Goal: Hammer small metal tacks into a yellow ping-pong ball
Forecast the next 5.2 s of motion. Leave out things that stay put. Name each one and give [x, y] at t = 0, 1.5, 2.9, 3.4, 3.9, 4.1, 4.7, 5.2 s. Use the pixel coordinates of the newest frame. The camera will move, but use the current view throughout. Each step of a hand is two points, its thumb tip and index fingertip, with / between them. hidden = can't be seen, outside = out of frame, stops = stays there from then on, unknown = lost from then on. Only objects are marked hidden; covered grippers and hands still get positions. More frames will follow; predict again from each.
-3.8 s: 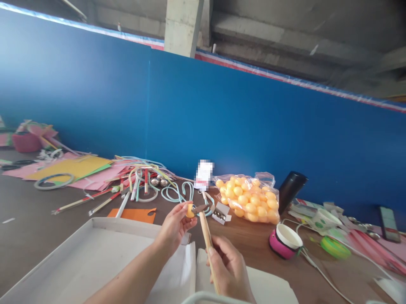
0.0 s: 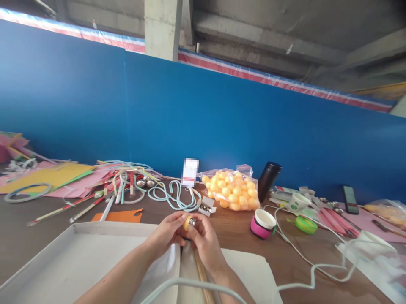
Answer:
yellow ping-pong ball studded with tacks: [190, 224] [219, 209] [217, 210] [215, 209] [201, 213] [197, 216] stops
left hand: [187, 215]/[192, 218] [210, 209]/[207, 203] unknown
right hand: [191, 224]/[190, 218] [224, 208]/[220, 208] [221, 208]/[218, 208] [219, 209]/[216, 207] [204, 216]/[205, 205] [199, 219]/[199, 208] stops

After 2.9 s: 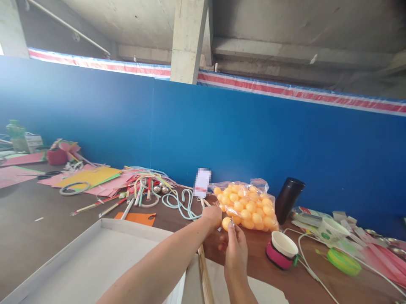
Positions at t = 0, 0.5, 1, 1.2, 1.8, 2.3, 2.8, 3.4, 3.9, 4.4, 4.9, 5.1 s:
yellow ping-pong ball studded with tacks: [227, 224] [225, 222] [210, 225] [206, 228] [206, 229] [206, 229] [206, 229] [206, 229] [206, 229] [207, 231] stops
right hand: [232, 223]/[229, 223] [229, 224]/[227, 221] [213, 229]/[214, 217] [208, 231]/[209, 219] [208, 233]/[209, 220] [208, 233]/[209, 219] [208, 233]/[209, 219] [208, 233]/[208, 219] [208, 235]/[210, 220] [208, 237]/[209, 222] stops

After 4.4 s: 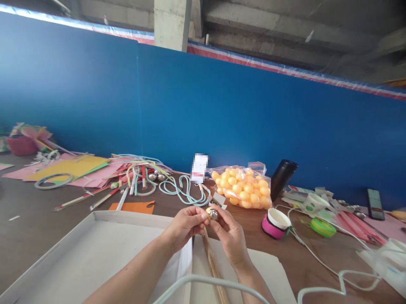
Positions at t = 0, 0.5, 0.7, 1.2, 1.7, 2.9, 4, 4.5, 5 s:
small hammer with wooden handle: [210, 257] [210, 257] [210, 257] [210, 257] [210, 257] [208, 232] [206, 225] [208, 224] [210, 222]
yellow ping-pong ball studded with tacks: [211, 215] [211, 216] [210, 217] [211, 218] [209, 215] [189, 201] stops
left hand: [207, 215]/[205, 218] [207, 216]/[204, 220] [208, 217]/[204, 221] [208, 217]/[204, 221] [206, 213]/[202, 218] [187, 198]/[189, 195] [188, 195]/[187, 200] stops
right hand: [213, 220]/[212, 206] [213, 222]/[212, 207] [212, 222]/[212, 207] [212, 224]/[211, 208] [212, 221]/[211, 206] [209, 235]/[206, 235] [208, 227]/[203, 219] [209, 226]/[204, 218] [212, 224]/[206, 219]

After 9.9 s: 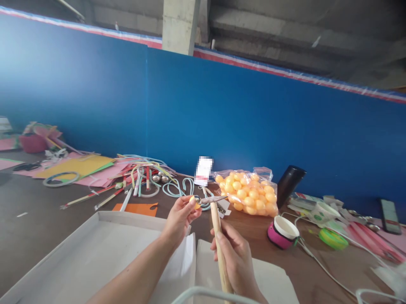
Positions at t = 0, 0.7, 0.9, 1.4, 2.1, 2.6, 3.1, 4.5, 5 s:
left hand: [195, 200]/[194, 198] [195, 201]/[195, 198] [195, 202]/[195, 198] [198, 203]/[195, 198] [201, 208]/[199, 198] [200, 208]/[199, 199] [200, 207]/[197, 198] [192, 201]/[196, 199] [192, 201]/[195, 200]

